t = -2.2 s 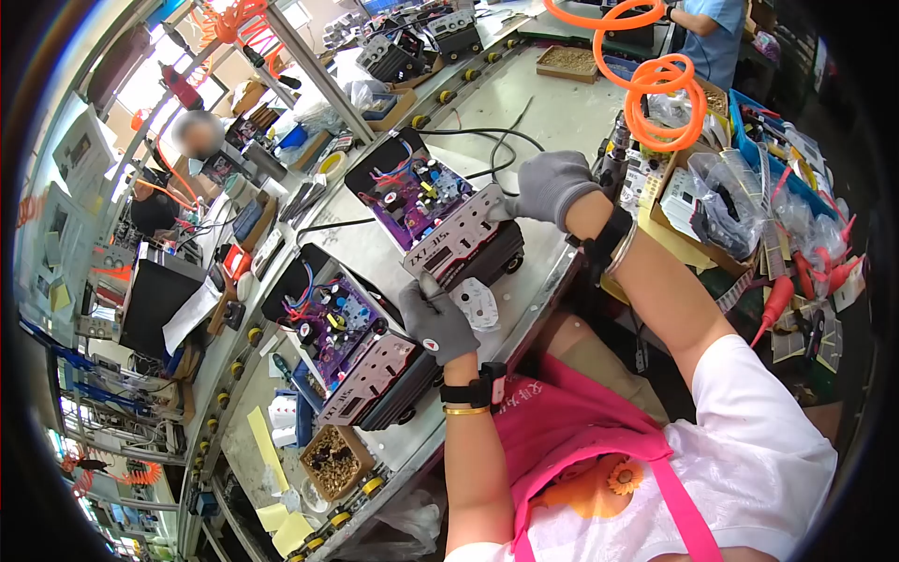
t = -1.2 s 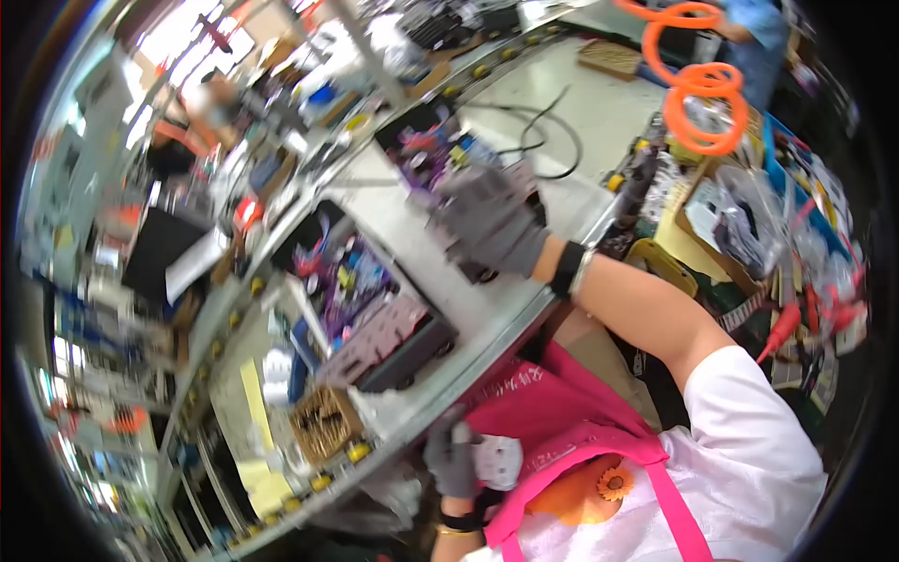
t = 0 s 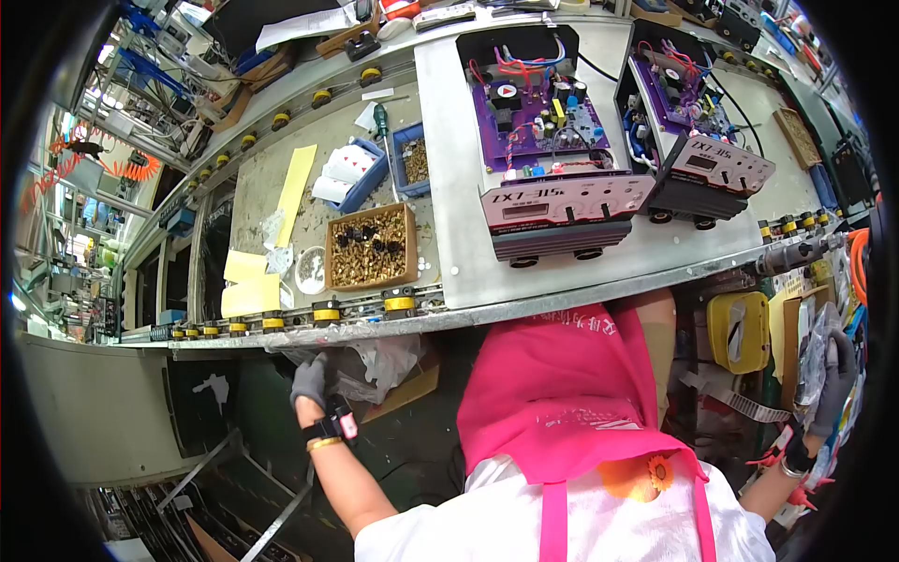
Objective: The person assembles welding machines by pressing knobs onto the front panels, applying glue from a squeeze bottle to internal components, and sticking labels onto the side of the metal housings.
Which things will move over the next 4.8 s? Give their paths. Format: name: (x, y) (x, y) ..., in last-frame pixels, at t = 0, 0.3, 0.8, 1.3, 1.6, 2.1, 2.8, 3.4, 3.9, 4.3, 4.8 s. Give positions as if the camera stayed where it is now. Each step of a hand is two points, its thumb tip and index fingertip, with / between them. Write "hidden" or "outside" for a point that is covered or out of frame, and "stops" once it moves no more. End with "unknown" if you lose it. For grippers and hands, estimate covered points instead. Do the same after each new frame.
black control knob: hidden hidden hidden hidden hidden (673, 324) (781, 216) (752, 202) (730, 191) stops
left hand: (321, 352)/(326, 356) (352, 241)/(330, 230) (358, 230)/(347, 220) (331, 239)/(330, 238) (382, 253)/(393, 238) (661, 320)/(673, 302) (742, 178)/(741, 185) (716, 181)/(716, 187) (663, 191)/(661, 199) (654, 193)/(634, 179) (655, 202)/(641, 189)
right hand: (834, 346)/(833, 335) (819, 338)/(817, 330) (812, 341)/(811, 335) (783, 309)/(785, 299) (707, 311)/(708, 284) (681, 341)/(683, 305) (780, 224)/(791, 200) (758, 208)/(767, 192) (728, 201)/(738, 183) (723, 193)/(733, 193) (722, 199)/(738, 179)

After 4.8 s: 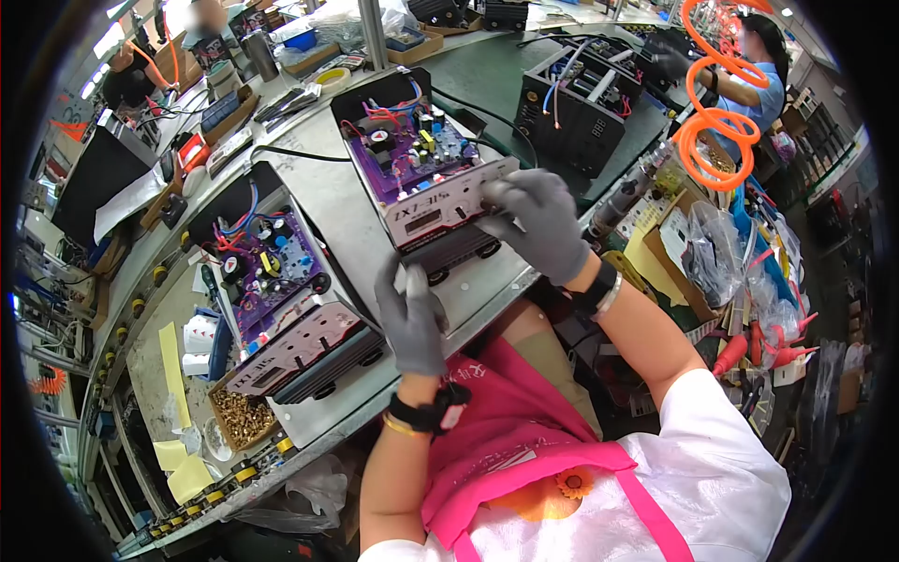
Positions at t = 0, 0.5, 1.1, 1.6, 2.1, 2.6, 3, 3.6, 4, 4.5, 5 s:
black control knob: hidden hidden (477, 234) (458, 213) stops
black control knob: hidden hidden hidden hidden hidden hidden (436, 360) (342, 371) (317, 358) (314, 355) (319, 351)
left hand: (413, 269)/(406, 259) (444, 317)/(473, 312) (429, 296)/(432, 279) (430, 260)/(398, 242) (431, 262)/(408, 249) (429, 323)/(433, 302) (415, 343)/(435, 324) (337, 404)/(359, 378) (343, 399)/(349, 381) (358, 391)/(354, 375) (350, 399)/(359, 379)
right hand: (488, 218)/(489, 192) (495, 224)/(500, 171) (493, 254)/(481, 234) (469, 227)/(459, 210) (467, 235)/(458, 221) (467, 219)/(453, 167) (449, 369)/(407, 342) (367, 383)/(342, 380) (331, 359)/(316, 356) (332, 369)/(328, 363) (333, 359)/(280, 324)

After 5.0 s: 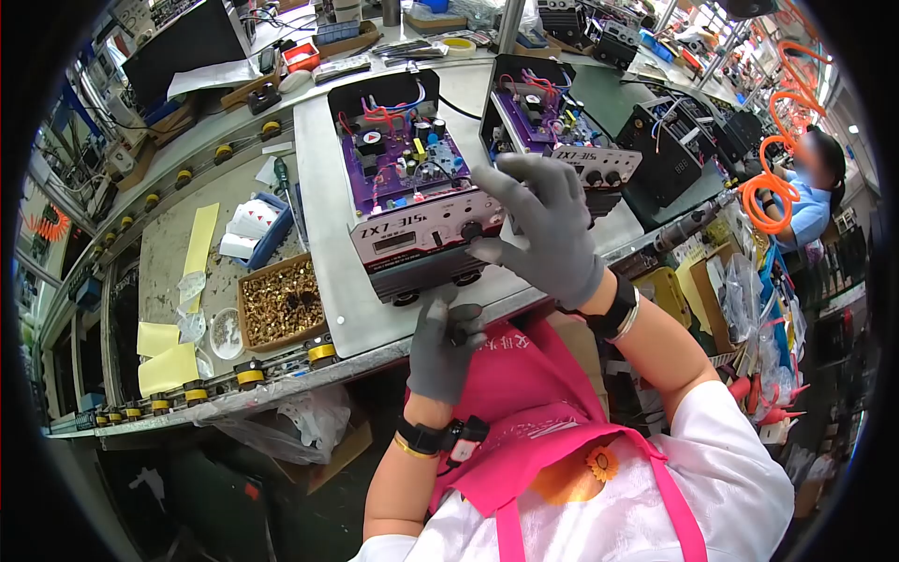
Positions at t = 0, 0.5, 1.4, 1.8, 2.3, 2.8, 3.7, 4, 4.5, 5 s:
ZX7-315 welding machine with purple circuit board: (413, 190) (413, 190) (427, 182) (419, 155) (416, 154) (419, 156) (431, 167) (425, 179) (427, 159) (460, 118)
black control knob: (458, 332) (461, 331) (532, 144) (438, 129) (431, 132) (437, 139) (449, 169) (473, 191) stops
left hand: (445, 306)/(453, 293) (431, 303)/(487, 288) (491, 291)/(480, 257) (502, 263)/(480, 235) (500, 261)/(481, 235) (508, 259)/(485, 231) (510, 278)/(491, 248) (510, 301)/(489, 274) (488, 251)/(486, 242) (505, 228)/(499, 190)
right hand: (483, 243)/(479, 178) (494, 351)/(466, 330) (535, 159)/(522, 119) (457, 128)/(441, 116) (451, 141)/(447, 128) (458, 156)/(445, 133) (467, 186)/(449, 168) (492, 205)/(483, 146) (548, 190)/(559, 136) (614, 151)/(613, 153)

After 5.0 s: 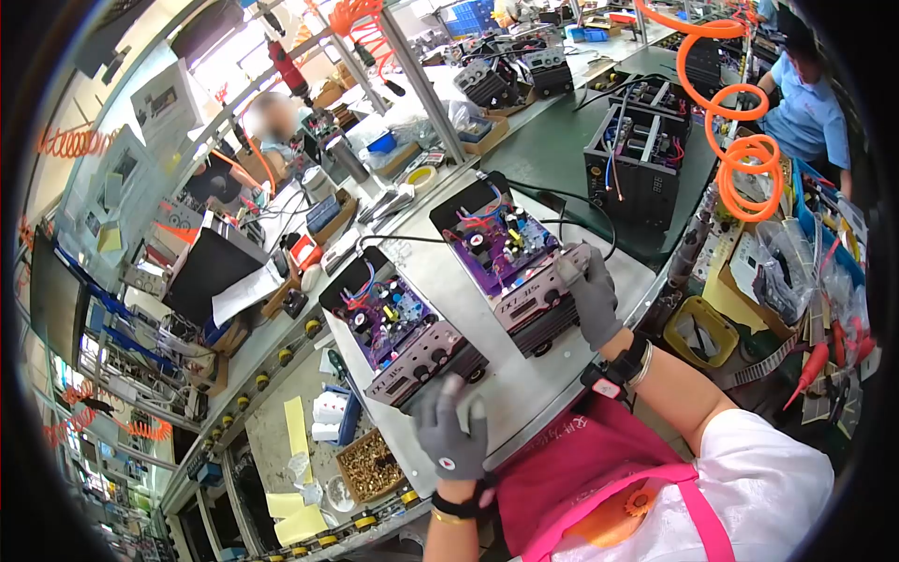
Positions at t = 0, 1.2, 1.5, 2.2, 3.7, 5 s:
ZX7-315 welding machine with purple circuit board: (515, 263) (475, 264) (438, 291) (197, 511) stops
ZX7-315 welding machine with purple circuit board: (402, 337) (403, 331) (372, 346) (284, 432) stops
white conveyor pallet: (478, 326) (478, 326) (477, 346) (386, 395) (368, 409) (292, 466)
left hand: (476, 399)/(454, 380) (487, 317)/(464, 289) (444, 352)/(422, 332) (493, 324)/(465, 286) (232, 442)/(219, 437) (369, 454)/(357, 452)
right hand: (557, 260)/(566, 248) (520, 233)/(521, 256) (482, 287)/(492, 281) (540, 348)/(534, 341) (544, 374)/(539, 371) (540, 379)/(540, 375)

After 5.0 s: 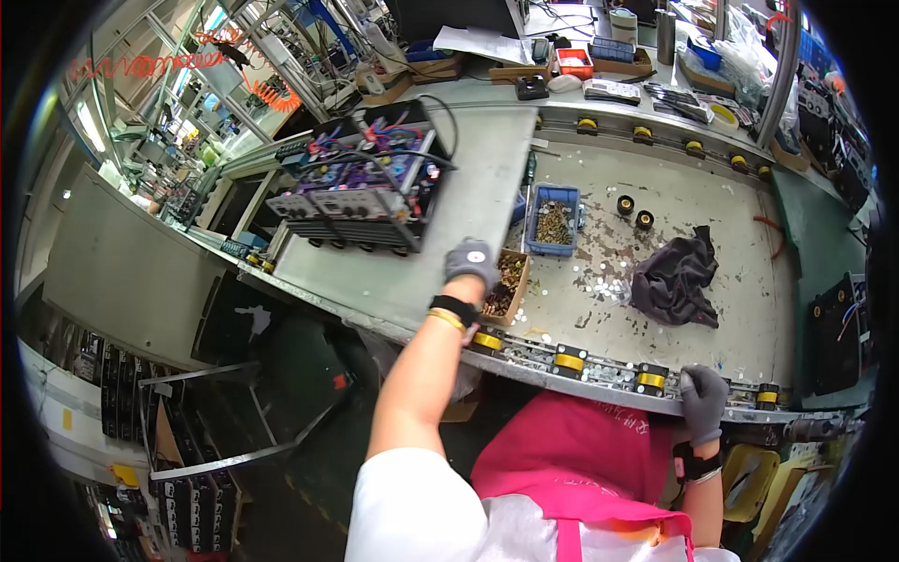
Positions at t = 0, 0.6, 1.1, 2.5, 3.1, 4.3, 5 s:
white conveyor pallet: (414, 218) (283, 192) stops
dark green conveyor pallet: (822, 288) (822, 288) (824, 284) (649, 265) stops
open black welder chassis with cable: (839, 334) (839, 334) (839, 334) (577, 253) (572, 254) (553, 284) (675, 359)
open black welder chassis with cable: hidden hidden hidden hidden (725, 248) (722, 248) (677, 200)
left hand: (488, 270)/(478, 258) (484, 295)/(483, 272) (574, 353)/(570, 324) (516, 233)/(510, 200) (500, 233)/(490, 190) (477, 249)/(505, 191) (648, 325)/(637, 258)
right hand: (686, 376)/(688, 372) (772, 346)/(783, 320) (801, 354)/(809, 331) (691, 354)/(693, 330) (786, 266)/(793, 253) (738, 256)/(744, 243) (698, 205)/(686, 184)

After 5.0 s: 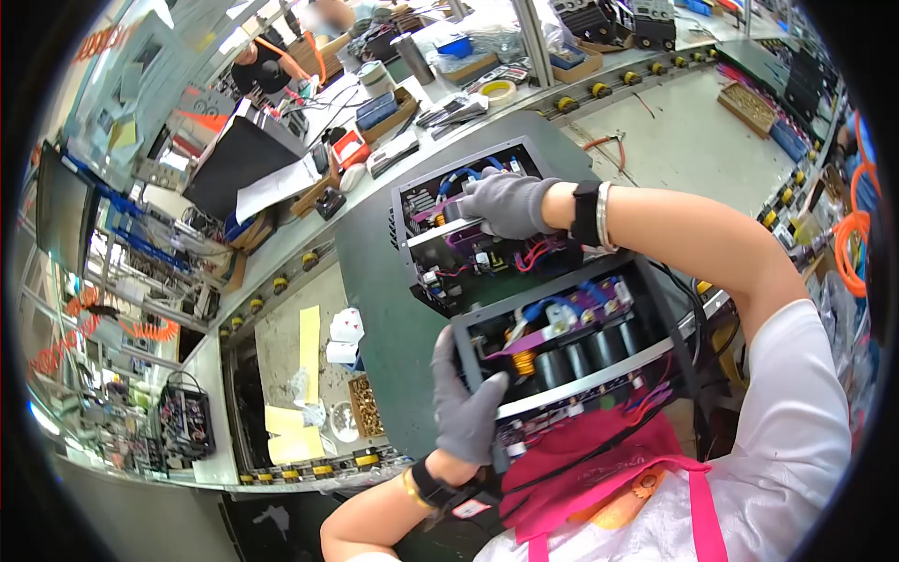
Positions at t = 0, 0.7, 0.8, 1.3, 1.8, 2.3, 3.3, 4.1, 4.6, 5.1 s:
open black welder chassis with cable: (569, 358) (578, 350) (576, 350) (582, 340) stops
open black welder chassis with cable: (478, 229) (484, 226) (489, 230) (497, 225) stops
red glue squeeze bottle: hidden hidden hidden hidden (816, 437) (844, 429) (417, 182) (679, 157) (643, 169) (637, 176)
left hand: (497, 380)/(456, 329) (440, 270)/(417, 278) (456, 279)/(428, 288) (458, 286)/(451, 271) (449, 282)/(431, 274) (426, 322)/(429, 313) (461, 342)/(461, 331) (462, 341)/(457, 332) (470, 343)/(454, 339) (461, 343)/(456, 336)
right hand: (491, 226)/(471, 214) (660, 402)/(663, 338) (654, 384)/(661, 330) (722, 356)/(734, 316) (832, 419)/(838, 419) unknown

